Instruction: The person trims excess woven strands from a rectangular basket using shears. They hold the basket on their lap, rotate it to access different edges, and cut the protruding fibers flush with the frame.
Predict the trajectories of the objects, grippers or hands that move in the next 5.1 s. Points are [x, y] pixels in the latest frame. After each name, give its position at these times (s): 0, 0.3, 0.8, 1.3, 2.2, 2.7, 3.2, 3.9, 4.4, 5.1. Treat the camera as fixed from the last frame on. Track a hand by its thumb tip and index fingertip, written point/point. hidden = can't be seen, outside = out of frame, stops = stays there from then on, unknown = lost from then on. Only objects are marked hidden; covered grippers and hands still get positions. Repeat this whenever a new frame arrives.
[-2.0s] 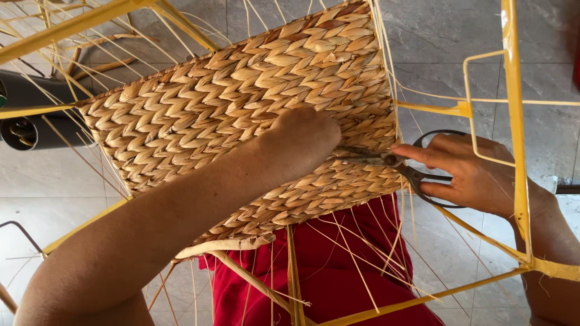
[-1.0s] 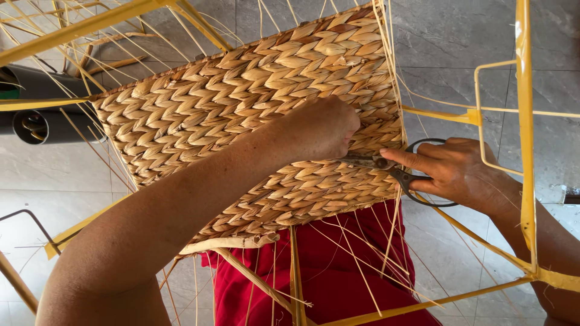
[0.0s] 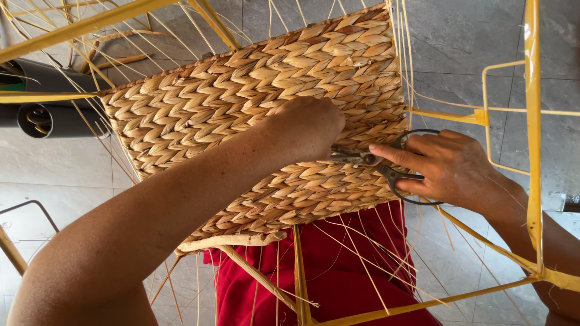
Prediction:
dark metal shears: [374, 160] [373, 160] [351, 149] [329, 148] [348, 128] [340, 129] [332, 141] [328, 137] [364, 141] [409, 131]
left hand: [321, 157]/[316, 142] [323, 148]/[320, 135] [292, 130]/[293, 124] [279, 136]/[284, 122] [281, 107]/[280, 98] [285, 95]/[277, 89] [262, 137]/[259, 127] [274, 129]/[270, 117] [216, 142]/[206, 137] outside
right hand: [397, 188]/[372, 148] [399, 190]/[368, 148] [372, 182]/[348, 138] [356, 175]/[327, 138] [366, 159]/[347, 115] [358, 152]/[339, 114] [355, 167]/[328, 127] [352, 164]/[325, 126] [377, 172]/[360, 129] [404, 152]/[414, 114]

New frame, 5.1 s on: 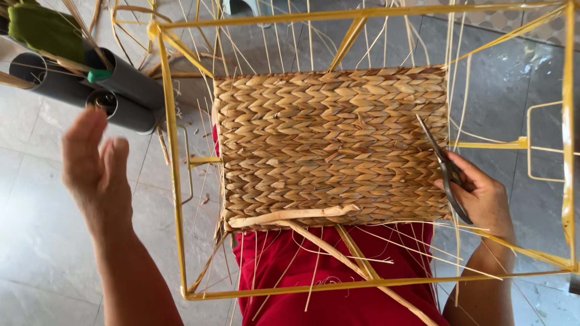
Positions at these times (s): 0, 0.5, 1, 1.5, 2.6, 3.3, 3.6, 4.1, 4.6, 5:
woven basket with yellow wire frame: [333, 149] [331, 148] outside hidden [332, 111] [342, 112] [346, 115] [317, 136] [340, 123] [340, 123]
dark metal shears: [446, 168] [466, 174] [496, 171] [446, 167] [545, 40] [579, 51] outside [500, 202] [460, 117] [437, 115]
long thick straw strand: [313, 237] [313, 237] [244, 102] outside [434, 87] [448, 57] [432, 62] [336, 44] [313, 33] [298, 47]
left hand: [125, 135]/[97, 110] [194, 16]/[191, 42] [100, 110]/[22, 161] unknown
right hand: [439, 184]/[451, 154] [458, 194]/[473, 165] [480, 181]/[496, 162] [438, 184]/[433, 152] [523, 58]/[548, 29] [556, 45]/outside outside [494, 215]/[504, 184] [461, 149]/[466, 109] [439, 149]/[451, 106]

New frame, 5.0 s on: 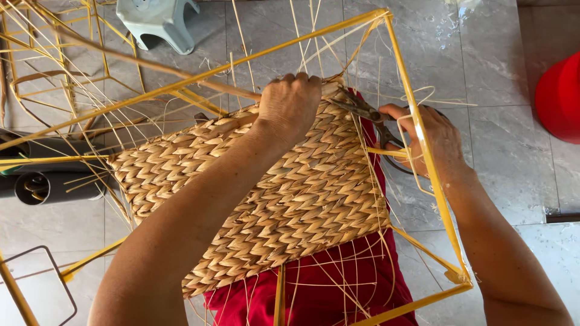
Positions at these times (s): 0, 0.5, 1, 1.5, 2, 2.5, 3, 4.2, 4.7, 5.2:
dark metal shears: [376, 120] [367, 108] [381, 113] [357, 110] [372, 110] [427, 134] [441, 129] [371, 161] [367, 159] [357, 157]
long thick straw strand: [217, 86] [212, 98] [210, 97] [209, 97] [221, 96] [87, 82] outside hidden hidden hidden
left hand: [304, 102]/[305, 91] [313, 101]/[316, 83] [297, 91]/[293, 84] [291, 95]/[290, 90] [316, 94]/[306, 77] outside outside [230, 191]/[238, 166] [257, 185]/[267, 164] [98, 277]/[115, 255]
right hand: [388, 151]/[385, 109] [377, 136]/[375, 95] [385, 146]/[385, 106] [374, 133]/[361, 95] [383, 136]/[376, 101] [418, 149]/[425, 136] [430, 149]/[438, 128] [368, 194]/[374, 152] [367, 188]/[369, 149] [365, 185]/[361, 148]

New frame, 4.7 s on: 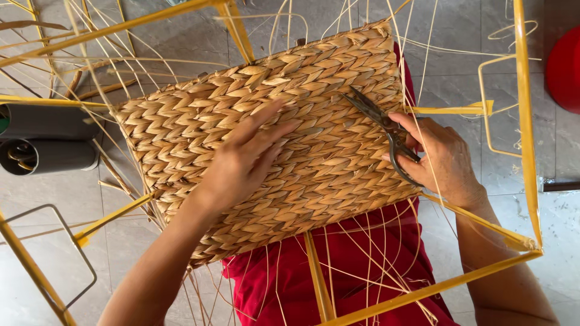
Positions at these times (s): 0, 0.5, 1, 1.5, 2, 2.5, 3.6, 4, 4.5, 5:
dark metal shears: [388, 127] [377, 125] [370, 129] [366, 125] [365, 125] [387, 142] [339, 132] [317, 124] [322, 130] [353, 120]
left hand: [273, 155]/[284, 131] [105, 253]/[121, 231] [310, 106]/[320, 88] [313, 89]/[318, 79] [322, 69]/[320, 75] [333, 119]/[332, 112] [275, 98]/[274, 91] [274, 96]/[278, 94] [271, 80]/[273, 71] [298, 94]/[299, 74]
right hand: [386, 158]/[392, 115] [383, 155]/[383, 114] [377, 160]/[376, 116] [373, 157]/[372, 111] [376, 157]/[373, 115] [392, 172]/[390, 128] [353, 161]/[341, 118] [335, 155]/[315, 110] [341, 158]/[323, 116] [366, 150]/[358, 108]

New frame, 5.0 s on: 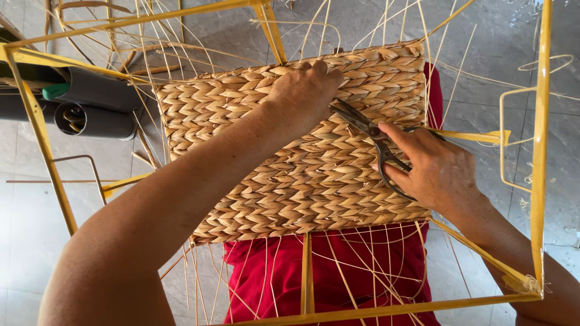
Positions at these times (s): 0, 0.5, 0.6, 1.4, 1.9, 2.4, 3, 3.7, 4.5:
dark metal shears: [376, 135] [374, 132] [370, 130] [401, 173] [392, 176] [386, 177] [356, 115] [345, 101] [354, 101]
left hand: [325, 102]/[330, 82] [324, 99]/[319, 85] [327, 97]/[323, 82] [331, 152]/[328, 150] [328, 157]/[331, 149] [325, 152]/[332, 144] [273, 89]/[272, 74] [284, 71]/[283, 62] [283, 73]/[286, 58]
right hand: [385, 168]/[383, 124] [381, 166]/[379, 121] [378, 164]/[377, 119] [415, 206]/[401, 161] [415, 206]/[391, 165] [408, 210]/[386, 169] [364, 151]/[362, 108] [357, 133]/[350, 88] [353, 129]/[352, 85]

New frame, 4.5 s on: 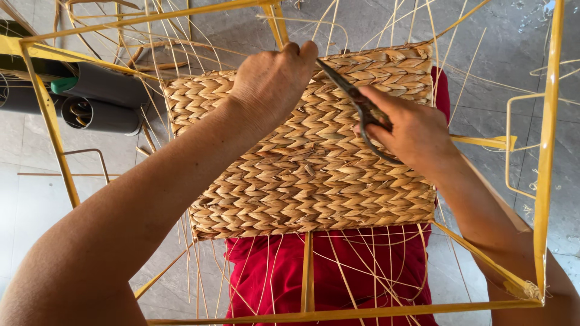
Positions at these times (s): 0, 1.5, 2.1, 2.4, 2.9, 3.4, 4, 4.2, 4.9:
dark metal shears: [361, 102] [340, 108] [354, 113] [351, 112] [327, 93] [320, 93] [322, 94] [319, 98] [302, 96]
left hand: [290, 72]/[294, 57] [293, 81]/[294, 73] [283, 95]/[282, 87] [189, 166]/[194, 163] [255, 80]/[272, 71] [273, 61]/[273, 60] [273, 65]/[274, 65] [235, 84]/[236, 77] [247, 70]/[248, 65]
right hand: [358, 131]/[358, 86] [350, 141]/[342, 96] [360, 143]/[358, 102] [358, 142]/[354, 100] [340, 123]/[330, 81] [333, 123]/[322, 80] [332, 121]/[319, 80] [333, 127]/[319, 85] [320, 126]/[301, 85]

